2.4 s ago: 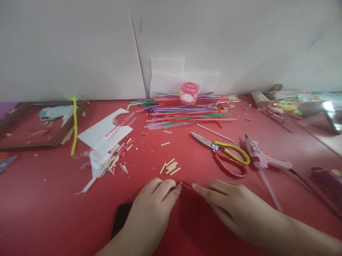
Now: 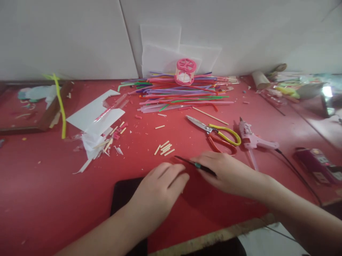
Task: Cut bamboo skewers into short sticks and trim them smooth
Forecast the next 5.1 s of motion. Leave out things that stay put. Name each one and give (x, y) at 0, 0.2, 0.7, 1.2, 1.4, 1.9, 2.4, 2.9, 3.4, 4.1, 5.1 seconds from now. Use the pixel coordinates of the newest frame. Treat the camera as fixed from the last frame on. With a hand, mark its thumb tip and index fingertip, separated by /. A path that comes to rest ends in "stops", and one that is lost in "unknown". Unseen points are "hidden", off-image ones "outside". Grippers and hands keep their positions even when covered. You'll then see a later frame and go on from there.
utility knife with green and black handle: (198, 166) (205, 154) (210, 153) (189, 172) (191, 173) (191, 174) (192, 174) (193, 177) (193, 176) (193, 176) (196, 184)
short bamboo stick: (182, 191) (181, 184) (180, 167) (179, 168) (181, 170) (181, 171) (182, 170) (183, 173) (182, 172) (183, 172) (185, 181)
left hand: (177, 180)/(184, 175) (184, 188)/(187, 193) (175, 167)/(181, 175) (174, 174)/(180, 177) (173, 178)/(181, 178) (173, 178)/(181, 177) (173, 179)/(182, 177) (175, 179)/(183, 182) (177, 176)/(182, 180) (179, 175)/(184, 179) (183, 179)/(183, 191)
right hand: (201, 169)/(188, 163) (206, 158)/(197, 154) (199, 153)/(194, 140) (182, 181)/(183, 169) (186, 182)/(183, 169) (186, 183)/(184, 170) (186, 183)/(184, 170) (188, 186)/(184, 173) (187, 186)/(183, 172) (188, 186)/(184, 171) (190, 194)/(185, 177)

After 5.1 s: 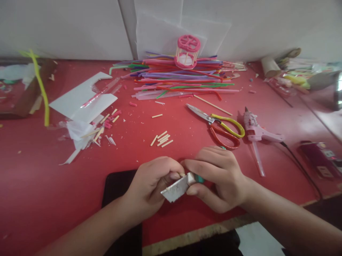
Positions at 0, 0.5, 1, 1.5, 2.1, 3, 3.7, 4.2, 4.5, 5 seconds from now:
utility knife with green and black handle: (195, 178) (196, 174) (194, 166) (192, 171) stops
short bamboo stick: (182, 175) (180, 172) (179, 168) (178, 165) (179, 165) stops
left hand: (181, 172)/(180, 185) (176, 169)/(178, 184) (174, 164)/(179, 169) (173, 164)/(180, 173) (174, 169)/(182, 170) (172, 170)/(180, 169) (176, 167)/(182, 174) (175, 170)/(183, 171) stops
right hand: (188, 189)/(183, 170) (189, 182)/(186, 164) (187, 176)/(183, 158) (185, 181)/(182, 163) (184, 181)/(182, 163) (185, 179)/(181, 161) (185, 182)/(183, 167) stops

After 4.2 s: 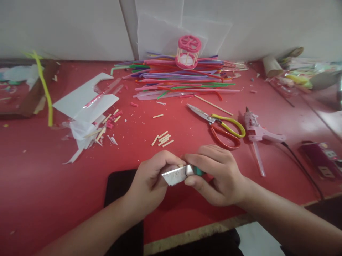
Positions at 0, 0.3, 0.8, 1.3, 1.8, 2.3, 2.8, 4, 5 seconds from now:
utility knife with green and black handle: (194, 170) (194, 170) (194, 170) (194, 170) (194, 174) (197, 178) (203, 162) (194, 175) (217, 136)
short bamboo stick: (181, 166) (181, 166) (181, 166) (181, 167) (182, 170) (182, 175) (172, 163) (180, 171) (181, 191)
left hand: (176, 169)/(183, 170) (176, 170)/(184, 171) (176, 171)/(184, 171) (176, 171)/(183, 170) (179, 170)/(182, 176) (181, 174)/(181, 184) (174, 163)/(179, 177) (177, 171)/(180, 181) (176, 177)/(178, 195)
right hand: (185, 180)/(184, 166) (185, 180)/(183, 165) (186, 181)/(183, 165) (185, 181)/(182, 164) (186, 184)/(184, 169) (188, 192)/(184, 172) (195, 169)/(190, 155) (185, 186)/(184, 171) (205, 145)/(203, 143)

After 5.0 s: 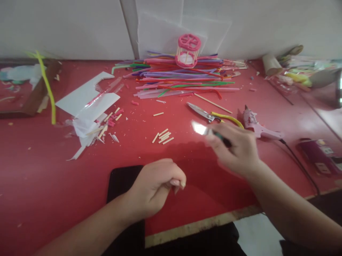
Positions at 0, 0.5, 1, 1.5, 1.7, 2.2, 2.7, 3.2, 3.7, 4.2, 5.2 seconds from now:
utility knife with green and black handle: (215, 134) (192, 167) (192, 169) (192, 169) (192, 169) (192, 171) (216, 132) (211, 139) (211, 140) (206, 171) (203, 171)
short bamboo stick: (181, 186) (178, 159) (179, 162) (179, 163) (180, 164) (180, 169) (174, 158) (168, 153) (167, 157) (173, 152) (180, 163)
left hand: (175, 172)/(177, 189) (174, 162)/(179, 164) (176, 163)/(180, 173) (176, 164)/(179, 174) (176, 165)/(179, 174) (176, 169)/(176, 179) (170, 157)/(177, 166) (169, 152)/(170, 150) (166, 148)/(163, 150) (174, 153)/(170, 153) (179, 160)/(184, 162)
right hand: (204, 142)/(202, 140) (184, 175)/(183, 160) (183, 179)/(182, 162) (184, 178)/(182, 165) (184, 179)/(182, 165) (183, 182)/(182, 166) (210, 134)/(206, 134) (198, 142)/(200, 134) (197, 143)/(198, 135) (190, 162)/(187, 157) (187, 176)/(186, 159)

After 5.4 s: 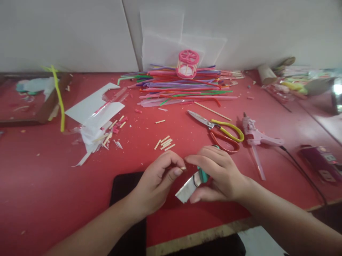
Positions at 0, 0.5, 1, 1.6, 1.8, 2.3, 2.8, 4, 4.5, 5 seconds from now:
utility knife with green and black handle: (200, 176) (196, 171) (195, 172) (194, 172) (195, 173) (196, 173) (196, 175) (209, 183) (210, 187) (201, 171)
left hand: (184, 167)/(183, 173) (180, 167)/(181, 168) (182, 172)/(183, 172) (182, 173)/(182, 172) (182, 173)/(182, 173) (181, 172)/(184, 174) (181, 170)/(184, 174) (185, 169)/(172, 167) (187, 173)/(189, 170) (181, 167)/(186, 167)
right hand: (190, 200)/(188, 165) (190, 183)/(187, 164) (188, 182)/(188, 168) (188, 182)/(188, 170) (188, 182)/(188, 171) (189, 184)/(188, 171) (190, 186)/(189, 172) (190, 178)/(191, 170) (196, 177)/(188, 175) (191, 186)/(190, 164)

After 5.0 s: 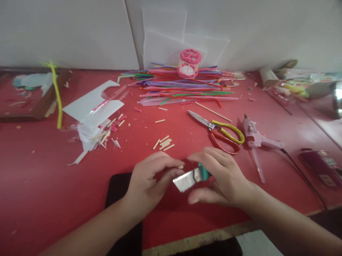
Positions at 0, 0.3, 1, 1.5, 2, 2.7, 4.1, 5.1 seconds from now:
utility knife with green and black handle: (200, 173) (193, 171) (194, 175) (193, 175) (196, 182) (215, 149) (193, 173) (213, 145)
short bamboo stick: (181, 167) (180, 168) (181, 169) (182, 171) (184, 178) (178, 171) (181, 169) (172, 158)
left hand: (179, 168)/(184, 168) (179, 170)/(184, 170) (179, 172)/(185, 170) (178, 172)/(184, 171) (184, 178)/(187, 180) (176, 169)/(183, 175) (176, 170)/(185, 173) (173, 159)/(177, 155)
right hand: (190, 188)/(189, 166) (188, 181)/(186, 167) (187, 183)/(187, 171) (186, 185)/(187, 172) (188, 192)/(186, 175) (206, 154)/(203, 148) (185, 181)/(186, 169) (201, 148)/(202, 140)

